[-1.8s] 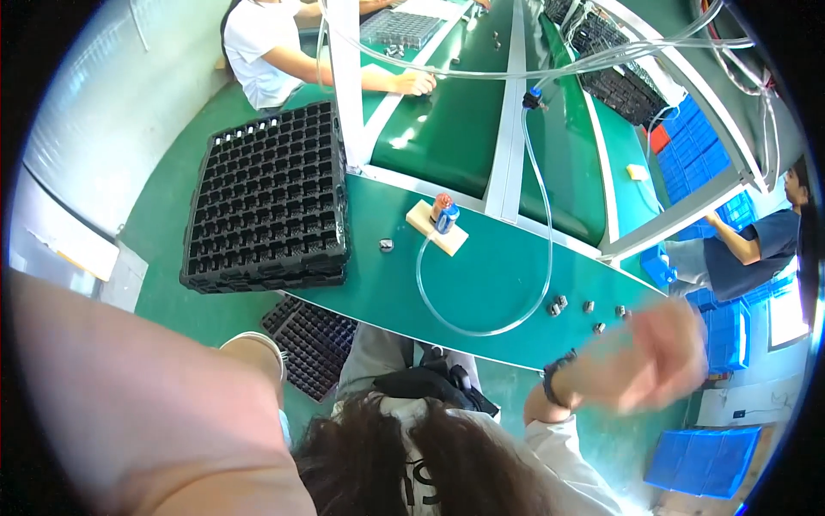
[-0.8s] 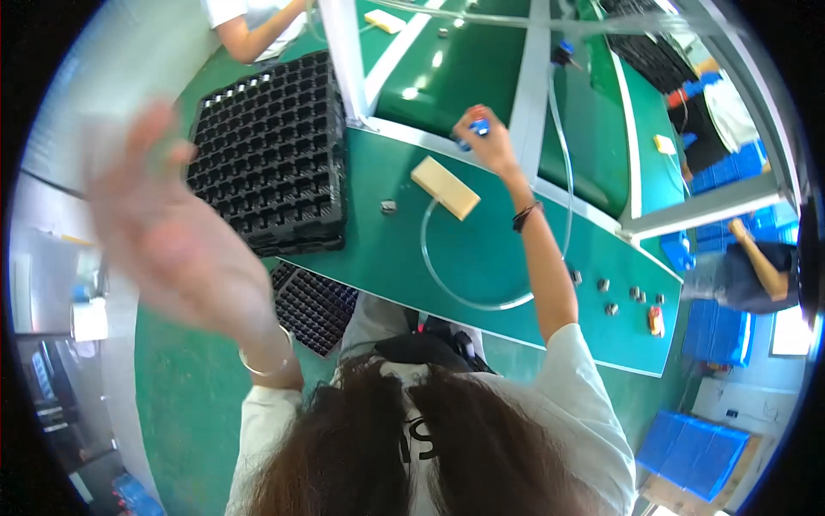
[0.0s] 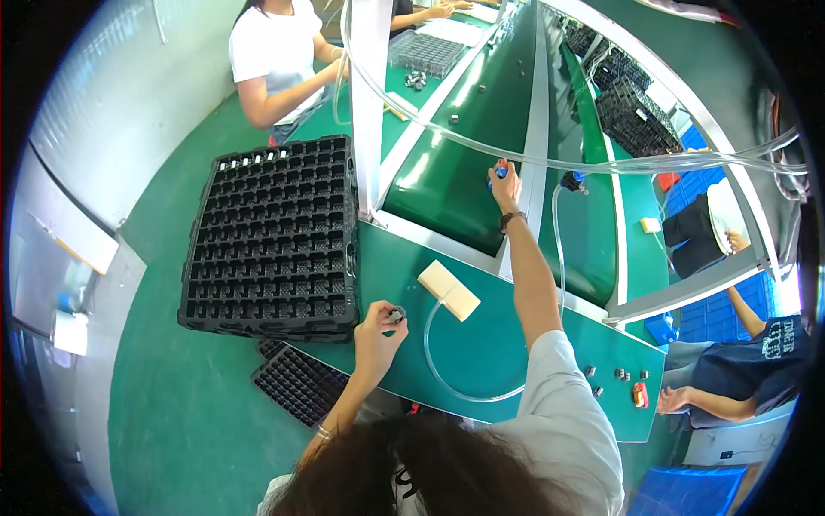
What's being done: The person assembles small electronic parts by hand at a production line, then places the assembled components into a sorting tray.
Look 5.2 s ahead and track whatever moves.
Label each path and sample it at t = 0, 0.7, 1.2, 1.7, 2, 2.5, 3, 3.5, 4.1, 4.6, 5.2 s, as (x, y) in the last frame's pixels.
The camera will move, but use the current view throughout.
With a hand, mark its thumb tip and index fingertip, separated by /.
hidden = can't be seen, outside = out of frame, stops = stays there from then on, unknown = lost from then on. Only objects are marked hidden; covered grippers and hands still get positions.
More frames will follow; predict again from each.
blue battery tester with bulb: (499, 173) (474, 294) (471, 400) (462, 399) (451, 409) (447, 415) (472, 329) (469, 296) stops
small metal pinned component: (396, 315) (418, 317) (413, 364) (423, 369) (425, 360) (434, 372) (456, 308) hidden hidden hidden hidden
left hand: (404, 320)/(394, 306) (408, 321)/(414, 299) (398, 346)/(426, 350) (418, 356)/(435, 349) (419, 350)/(429, 348) (426, 363)/(433, 356) (380, 332)/(393, 314) (250, 284)/(272, 268) (236, 191)/(243, 186) (237, 186)/(243, 184) (244, 179)/(237, 172)
right hand: (490, 169)/(503, 166) (484, 262)/(477, 253) (490, 347)/(476, 326) (481, 350)/(468, 329) (471, 355)/(462, 335) (456, 368)/(452, 346) (467, 298)/(476, 288) (453, 293)/(483, 264) (449, 290)/(469, 280) stops

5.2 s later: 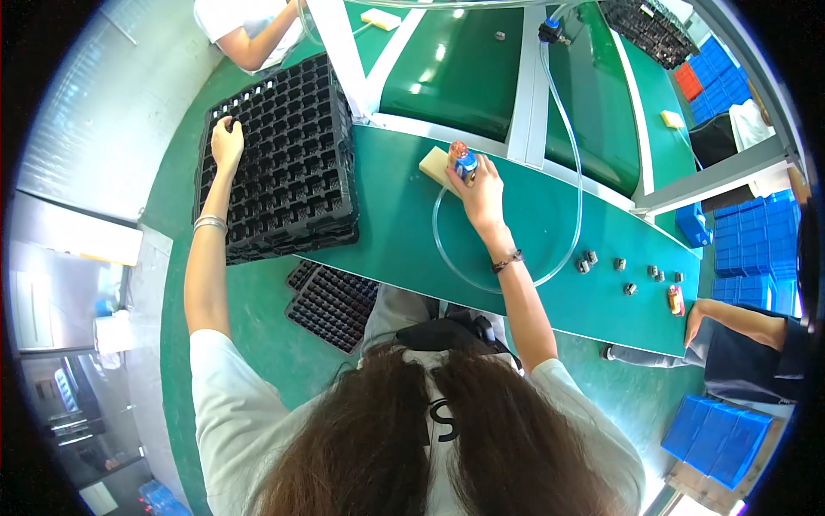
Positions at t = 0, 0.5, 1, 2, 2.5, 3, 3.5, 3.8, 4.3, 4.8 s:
blue battery tester with bulb: (463, 161) (460, 157) (465, 164) (600, 244) (631, 273) (552, 238) (489, 243) (489, 249) (492, 253) (490, 261)
small metal pinned component: hidden hidden hidden hidden hidden hidden (448, 243) (451, 254) (453, 257) (454, 266)
left hand: (235, 121)/(229, 117) (238, 120)/(231, 117) (230, 125)/(225, 123) (259, 84)/(252, 85) (269, 80)/(256, 84) (321, 157)/(334, 151) (449, 248)/(462, 232) (453, 259)/(468, 237) (458, 269)/(466, 240) (459, 278)/(470, 256)
right hand: (452, 170)/(468, 162) (447, 167)/(464, 156) (454, 174)/(470, 163) (592, 234)/(603, 228) (623, 253)/(627, 255) (576, 228)/(567, 213) (500, 230)/(477, 218) (495, 241)/(478, 224) (503, 240)/(484, 225) (502, 250)/(484, 232)

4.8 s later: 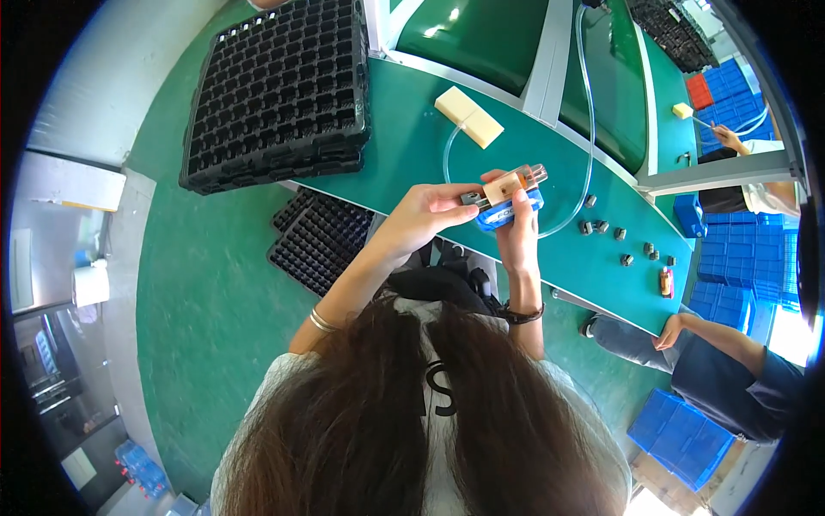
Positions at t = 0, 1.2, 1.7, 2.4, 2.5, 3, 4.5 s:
blue battery tester with bulb: (509, 199) (504, 125) (482, 106) (487, 112) (484, 108) (478, 99) (694, 187)
small metal pinned component: (472, 199) hidden hidden hidden hidden hidden (517, 4)
left hand: (477, 210)/(487, 192) (434, 170)/(434, 146) (351, 184)/(366, 160) (274, 165)/(287, 145) (274, 167)/(287, 147) (274, 170)/(286, 150) (289, 38)/(303, 29)
right hand: (524, 188)/(504, 170) (491, 120)/(499, 119) (477, 140)/(514, 106) (470, 117)/(490, 113) (468, 113)/(489, 109) (462, 106)/(487, 96) (640, 150)/(601, 137)

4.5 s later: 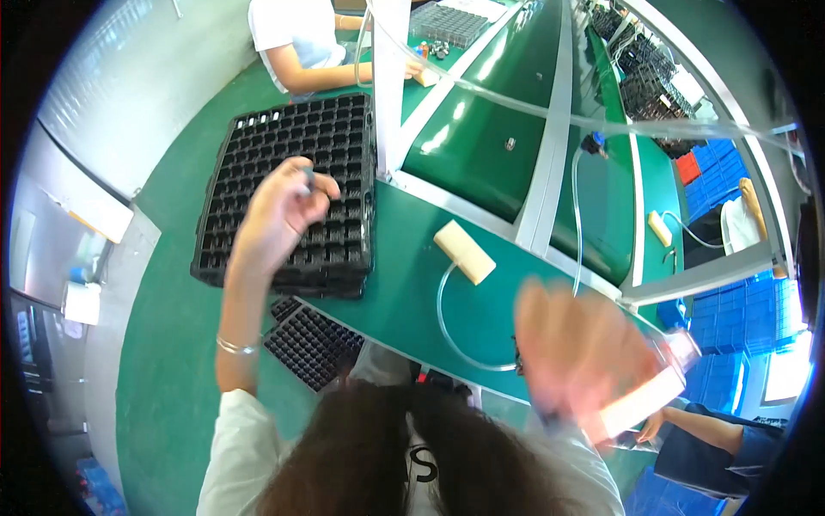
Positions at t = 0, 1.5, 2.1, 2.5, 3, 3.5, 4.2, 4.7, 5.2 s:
blue battery tester with bulb: (638, 393) (492, 359) (487, 256) (483, 241) (475, 246) (485, 229) (532, 144) (492, 295) (494, 328)
small metal pinned component: (307, 178) (445, 407) (464, 273) hidden hidden hidden (521, 153) stops
small metal pinned component: hidden hidden hidden hidden hidden hidden (360, 255) (445, 293) (457, 328)
left hand: (298, 176)/(311, 167) (447, 353)/(454, 345) (404, 290)/(402, 269) (272, 137)/(265, 130) (271, 111)/(255, 109) (272, 114)/(260, 105) (339, 243)/(368, 227) (428, 293)/(436, 270) (452, 335)/(455, 299)
right hand: (600, 357)/(568, 348) (510, 354)/(487, 327) (475, 247)/(478, 245) (467, 241)/(477, 237) (466, 282)/(505, 255) (471, 223)/(483, 217) (519, 136)/(537, 138) (532, 279)/(499, 262) (537, 314)/(505, 294)

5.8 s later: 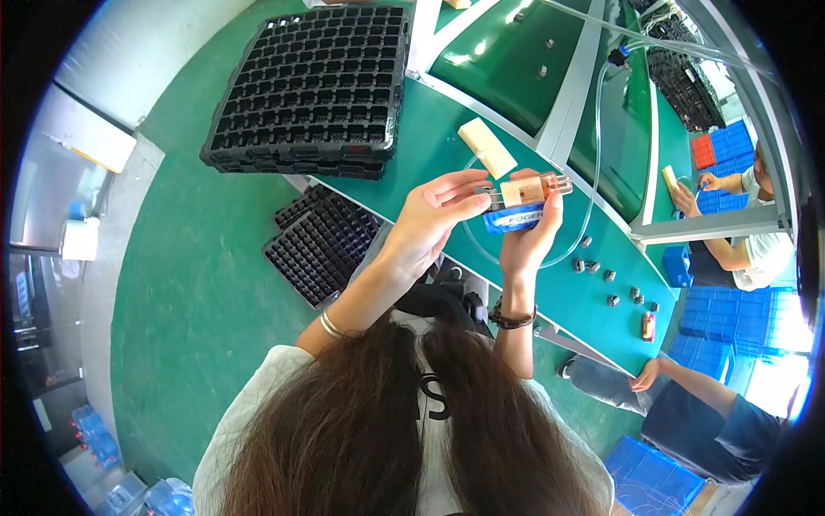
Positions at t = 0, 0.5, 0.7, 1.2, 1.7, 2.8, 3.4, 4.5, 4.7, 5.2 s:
blue battery tester with bulb: (520, 204) (525, 168) (513, 147) (497, 139) (499, 142) (502, 146) (506, 142) (504, 135) (532, 92) (544, 71)
small metal pinned component: (486, 197) (505, 164) hidden hidden hidden hidden hidden hidden hidden hidden
left hand: (482, 198)/(484, 176) (467, 183)/(458, 167) (431, 175)/(442, 169) (329, 142)/(346, 131) (286, 97)/(296, 88) (263, 128)/(269, 117) (258, 143)/(264, 130) (289, 42)/(287, 37) (282, 21)/(277, 21) (282, 25)/(276, 25)
right hand: (561, 192)/(529, 174) (535, 154)/(524, 150) (505, 136)/(516, 134) (480, 177)/(525, 151) (486, 147)/(506, 143) (486, 152)/(507, 148) (498, 152)/(515, 143) (486, 134)/(493, 126) (518, 84)/(526, 84) (533, 65)/(542, 70)

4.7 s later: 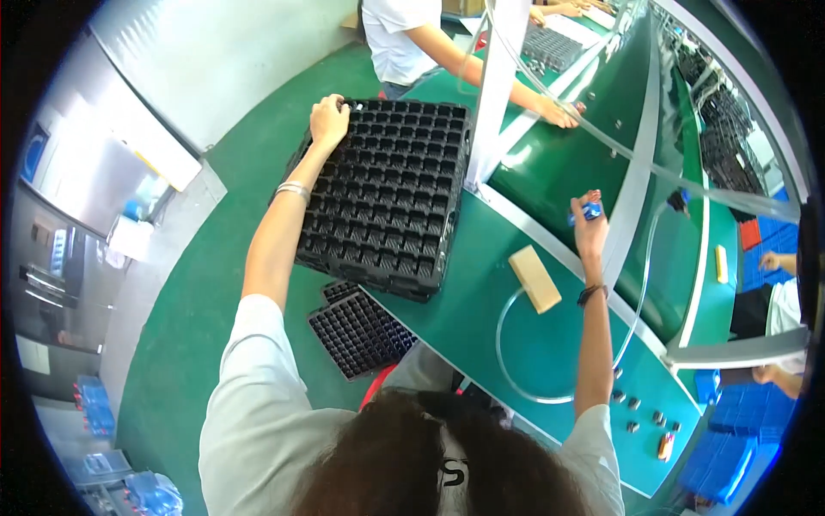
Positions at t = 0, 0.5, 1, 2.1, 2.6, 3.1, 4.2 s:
blue battery tester with bulb: (588, 210) (602, 179) (614, 205) (546, 351) (543, 360) (567, 286) (552, 264)
small metal pinned component: hidden hidden (345, 102) (516, 336) (515, 347) (546, 285) hidden
left hand: (347, 104)/(342, 101) (347, 104)/(342, 102) (348, 97)/(343, 98) (514, 346)/(525, 326) (515, 358)/(525, 340) (434, 335)/(418, 252) (394, 418)/(393, 400)
right hand: (575, 202)/(583, 200) (591, 173)/(601, 176) (607, 188)/(613, 191) (578, 341)/(556, 319) (569, 350)/(541, 331) (559, 275)/(565, 271) (535, 267)/(555, 263)

